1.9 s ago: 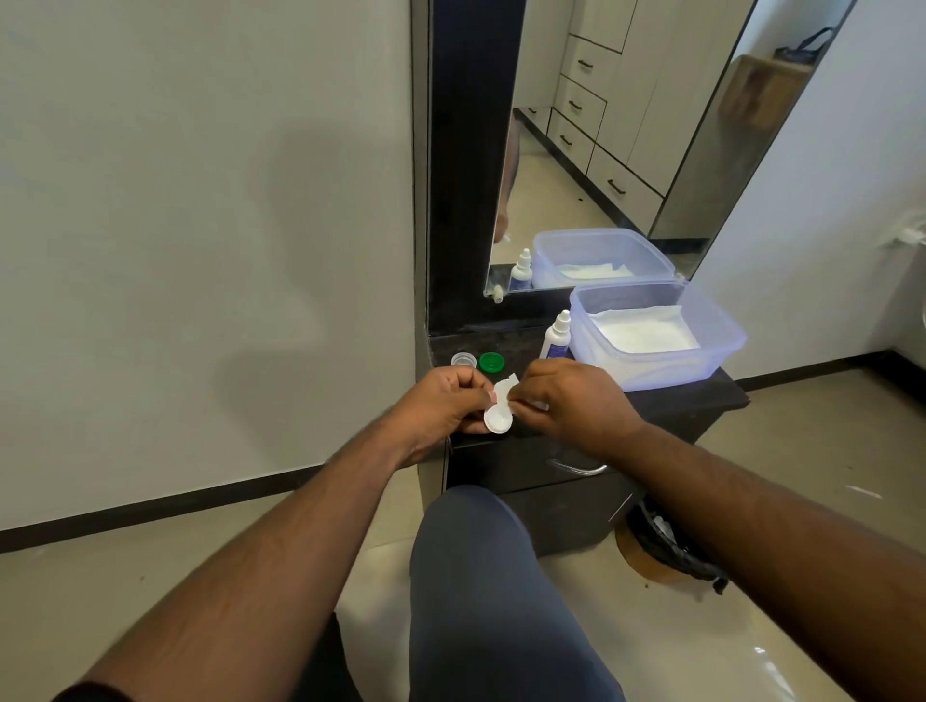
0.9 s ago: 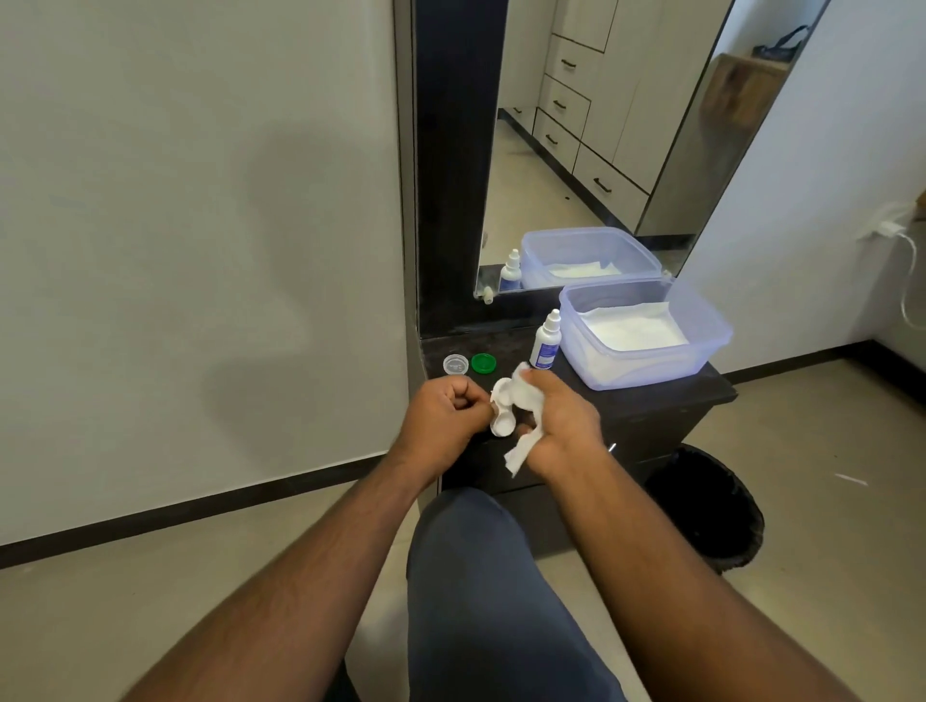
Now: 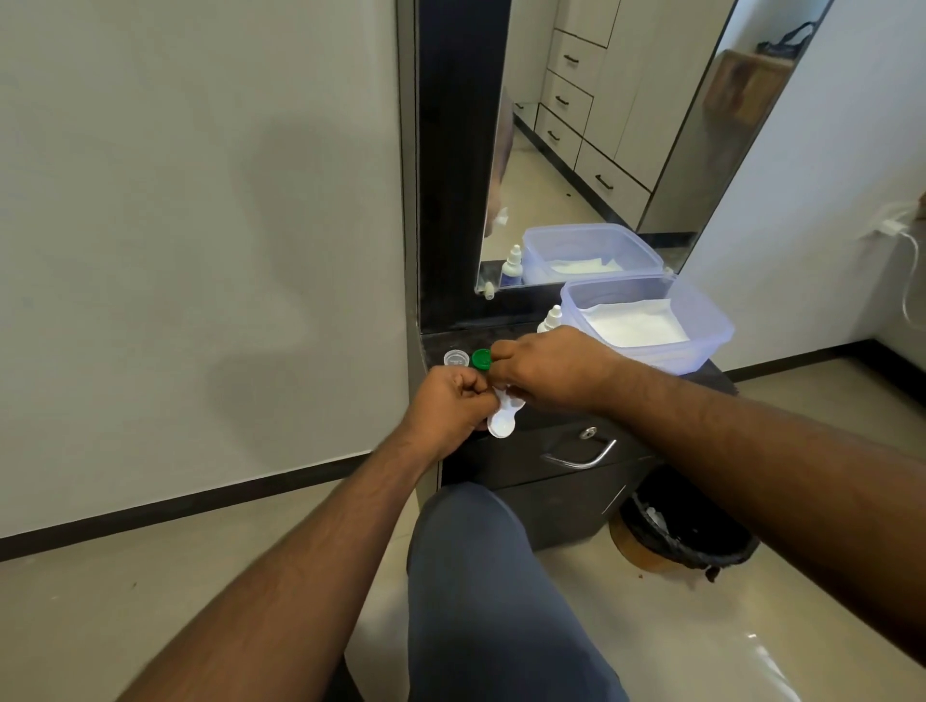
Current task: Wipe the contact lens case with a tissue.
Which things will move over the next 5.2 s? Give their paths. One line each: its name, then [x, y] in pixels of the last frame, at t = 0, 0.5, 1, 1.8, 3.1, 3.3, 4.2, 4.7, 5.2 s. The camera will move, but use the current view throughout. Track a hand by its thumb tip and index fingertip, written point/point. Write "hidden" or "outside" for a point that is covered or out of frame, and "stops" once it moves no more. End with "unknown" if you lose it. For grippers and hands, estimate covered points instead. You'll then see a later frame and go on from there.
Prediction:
white contact lens case: [503, 412] [505, 412] [512, 384] [499, 378] [500, 380] [501, 379] [507, 436] [507, 388] [493, 365]
white tissue: [509, 398] [522, 385] [517, 359] [568, 415] [552, 423] [578, 421] [533, 423] [559, 420] [529, 435]
left hand: [489, 404]/[485, 409] [496, 402]/[502, 402] [500, 381]/[512, 399] [488, 378]/[497, 401] [492, 382]/[505, 375] [492, 380]/[495, 367] [501, 423]/[507, 419] [502, 379]/[505, 377] [482, 360]/[482, 355]
right hand: [506, 391]/[483, 372] [521, 382]/[523, 391] [516, 355]/[518, 346] [533, 360]/[532, 366] [524, 378]/[526, 373] [555, 371]/[561, 366] [523, 406]/[504, 404] [534, 374]/[528, 353] [508, 387]/[500, 366]

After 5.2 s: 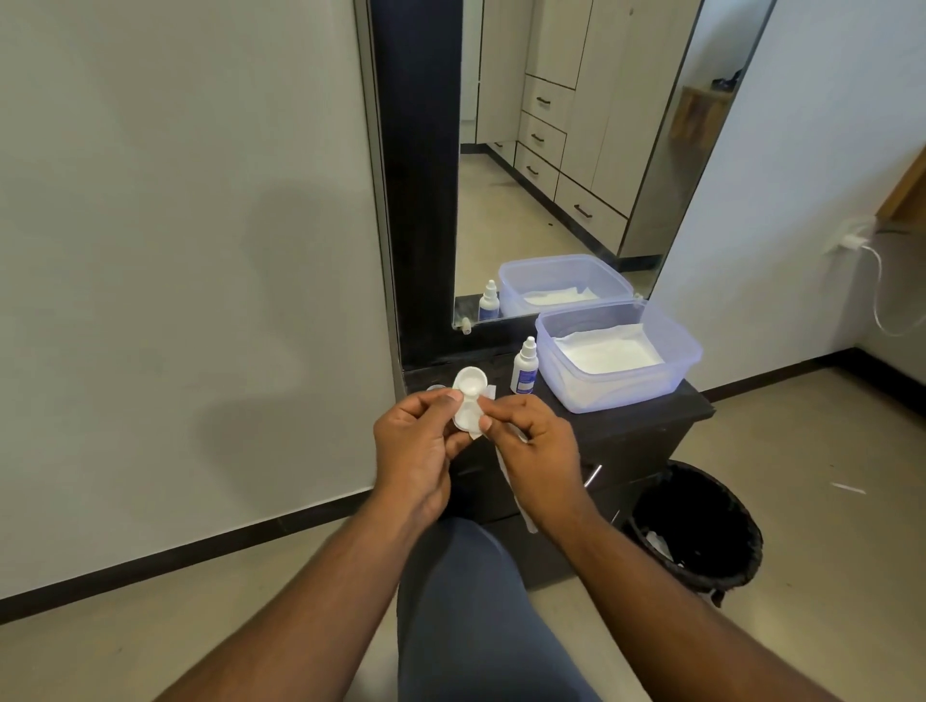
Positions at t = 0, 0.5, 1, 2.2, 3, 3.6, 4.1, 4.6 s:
white contact lens case: [469, 400] [469, 392] [463, 391] [507, 426] [476, 421] [475, 437] [474, 447] [473, 448]
white tissue: [506, 466] [505, 458] [503, 459] [555, 466] [508, 418] [503, 439] [496, 454] [492, 445]
left hand: [457, 395]/[457, 390] [468, 405]/[478, 392] [471, 409]/[472, 406] [487, 426]/[490, 395] [474, 426]/[472, 429] [483, 450]/[479, 452] [479, 462]/[479, 468] [478, 460]/[479, 466]
right hand: [484, 420]/[475, 400] [497, 407]/[495, 380] [496, 413]/[496, 386] [517, 421]/[516, 411] [518, 433]/[514, 406] [500, 468]/[496, 448] [504, 461]/[499, 447] [498, 469]/[492, 452]

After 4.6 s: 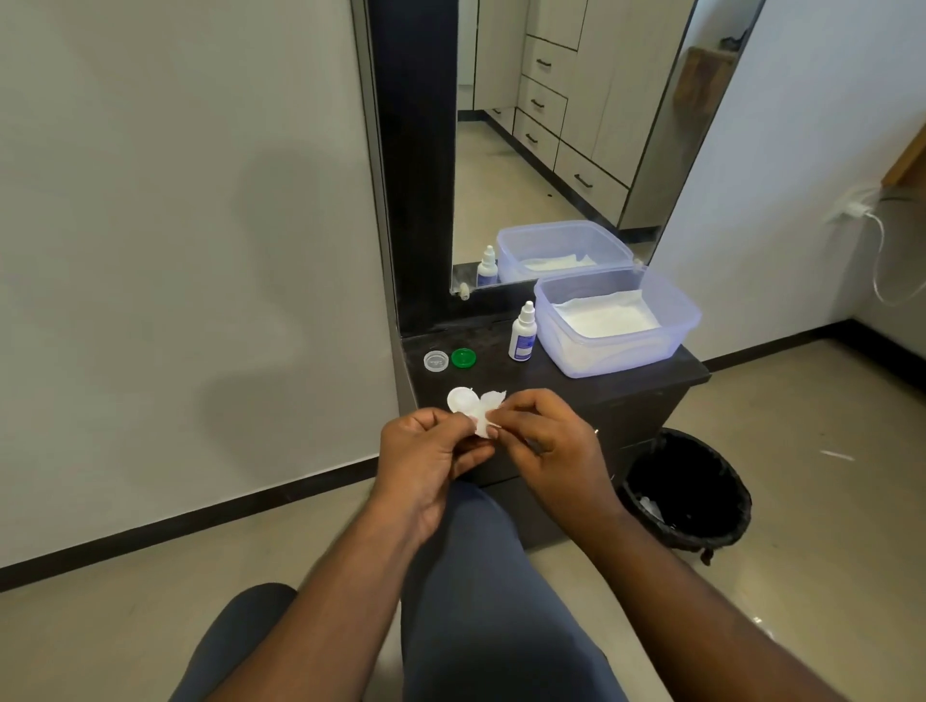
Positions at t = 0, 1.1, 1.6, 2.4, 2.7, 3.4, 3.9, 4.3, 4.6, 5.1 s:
white tissue: [491, 407] [499, 419] [476, 417] [485, 405] [486, 408] [498, 417] [489, 410] [515, 439] [522, 410] hidden
left hand: [477, 422]/[477, 427] [470, 410]/[468, 409] [473, 411]/[468, 406] [470, 411]/[468, 408] [470, 410]/[469, 405] [469, 411]/[471, 412] [473, 401]/[473, 404] [473, 414]/[473, 416] stops
right hand: [496, 429]/[490, 413] [499, 411]/[497, 401] [486, 440]/[477, 431] [497, 419]/[489, 405] [496, 427]/[490, 412] [504, 413]/[494, 396] [505, 429]/[486, 408] [504, 414]/[489, 405] [501, 408]/[506, 400] [498, 430]/[488, 423]

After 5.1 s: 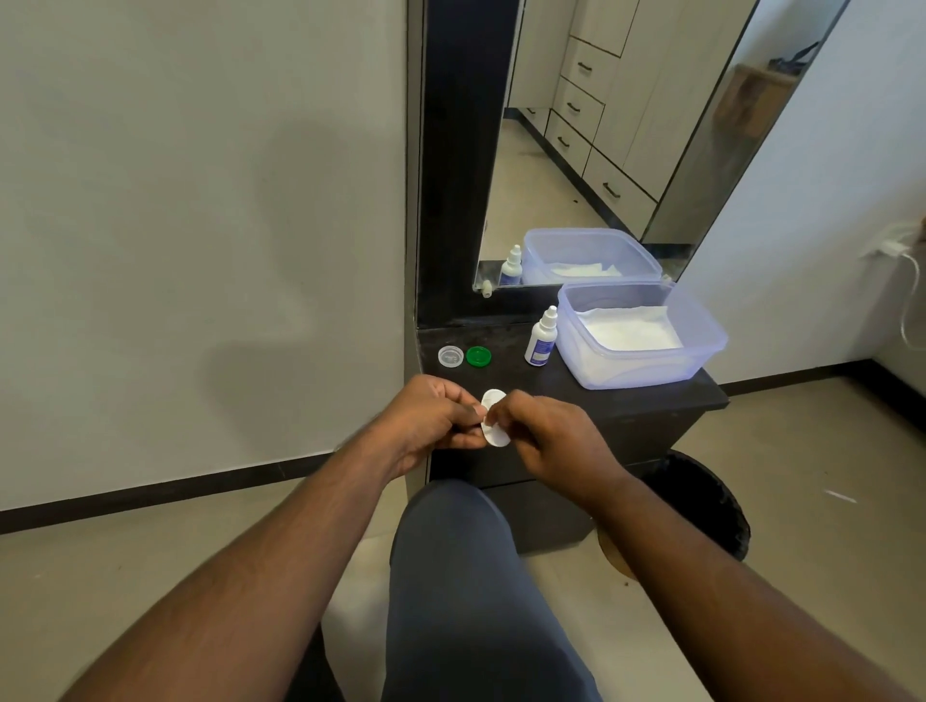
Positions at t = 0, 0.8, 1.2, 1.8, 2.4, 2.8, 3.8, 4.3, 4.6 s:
white tissue: hidden hidden [515, 426] [513, 428] [510, 426] [531, 432] [485, 426] [523, 406] [487, 401]
right hand: [509, 434]/[500, 426] [513, 445]/[497, 429] [524, 434]/[518, 430] [516, 430]/[512, 426] [516, 434]/[506, 416] [507, 434]/[512, 417] [489, 439]/[489, 421] [527, 394]/[524, 394] [492, 415]/[487, 400]

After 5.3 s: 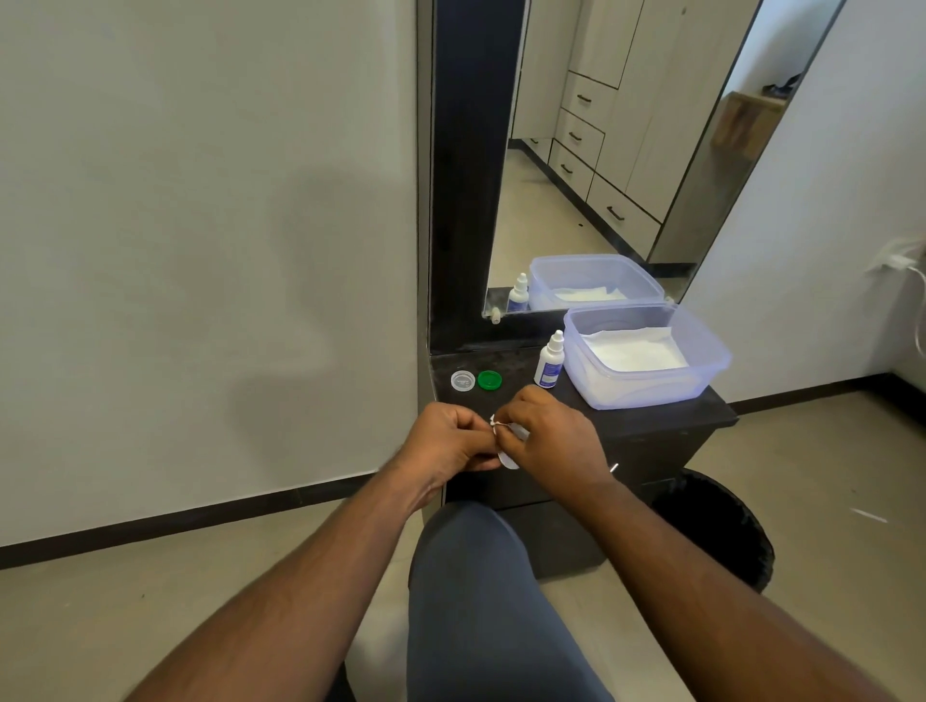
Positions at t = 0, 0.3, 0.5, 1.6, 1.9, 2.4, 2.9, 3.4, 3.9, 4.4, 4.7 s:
white tissue: [514, 430] [512, 431] [517, 433] [536, 487] [537, 490] [544, 486] [493, 422] [517, 422] [510, 427] [517, 423] [541, 460]
right hand: [491, 424]/[493, 413] [499, 434]/[507, 429] [505, 431]/[510, 428] [519, 420]/[517, 413] [519, 423]/[517, 415] [520, 422]/[518, 414] [500, 419]/[494, 409] [514, 420]/[497, 406] [506, 416]/[497, 414] [509, 410]/[504, 409] [533, 427]/[518, 422]

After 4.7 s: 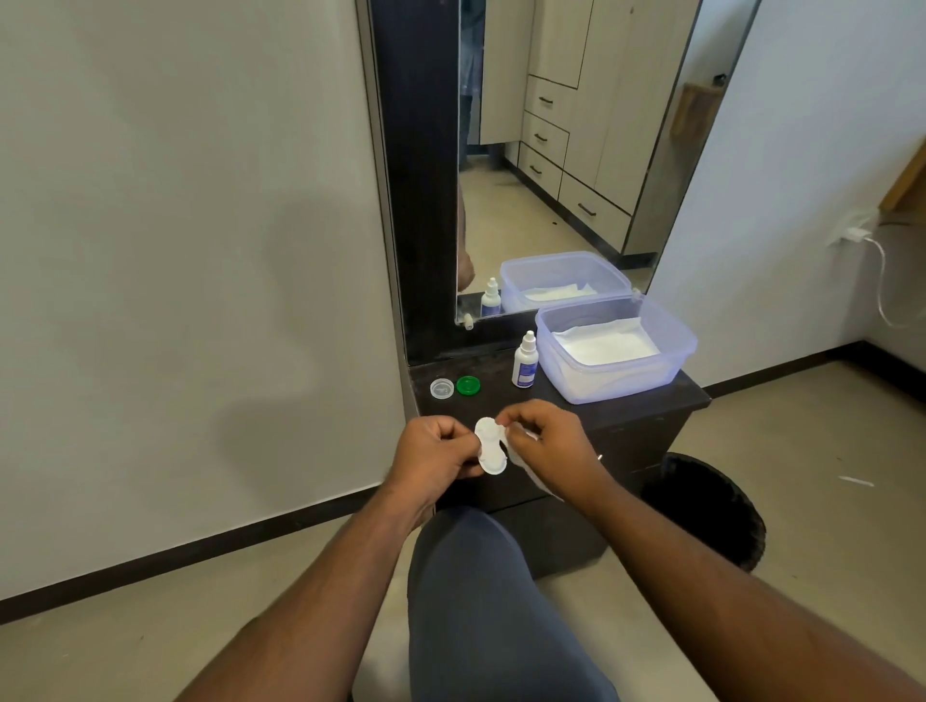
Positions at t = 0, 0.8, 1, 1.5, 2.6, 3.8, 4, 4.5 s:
white contact lens case: [491, 446] [490, 445] [489, 446] [487, 454] [475, 398] [482, 420] [466, 423] [466, 423]
white tissue: [522, 459] [511, 449] [504, 437] hidden [545, 470] [578, 475] [623, 474] [724, 489]
left hand: [480, 449]/[482, 451] [479, 449]/[480, 450] [480, 450]/[478, 452] [478, 450]/[478, 453] [456, 405]/[460, 385] [485, 432]/[490, 400] [587, 430]/[565, 421] [647, 420]/[649, 404]
right hand: [512, 428]/[497, 424] [502, 426]/[498, 422] [499, 425]/[495, 425] [473, 438]/[463, 422] [526, 410]/[518, 412] [569, 428]/[564, 428] [619, 436]/[614, 435] [731, 462]/[725, 464]

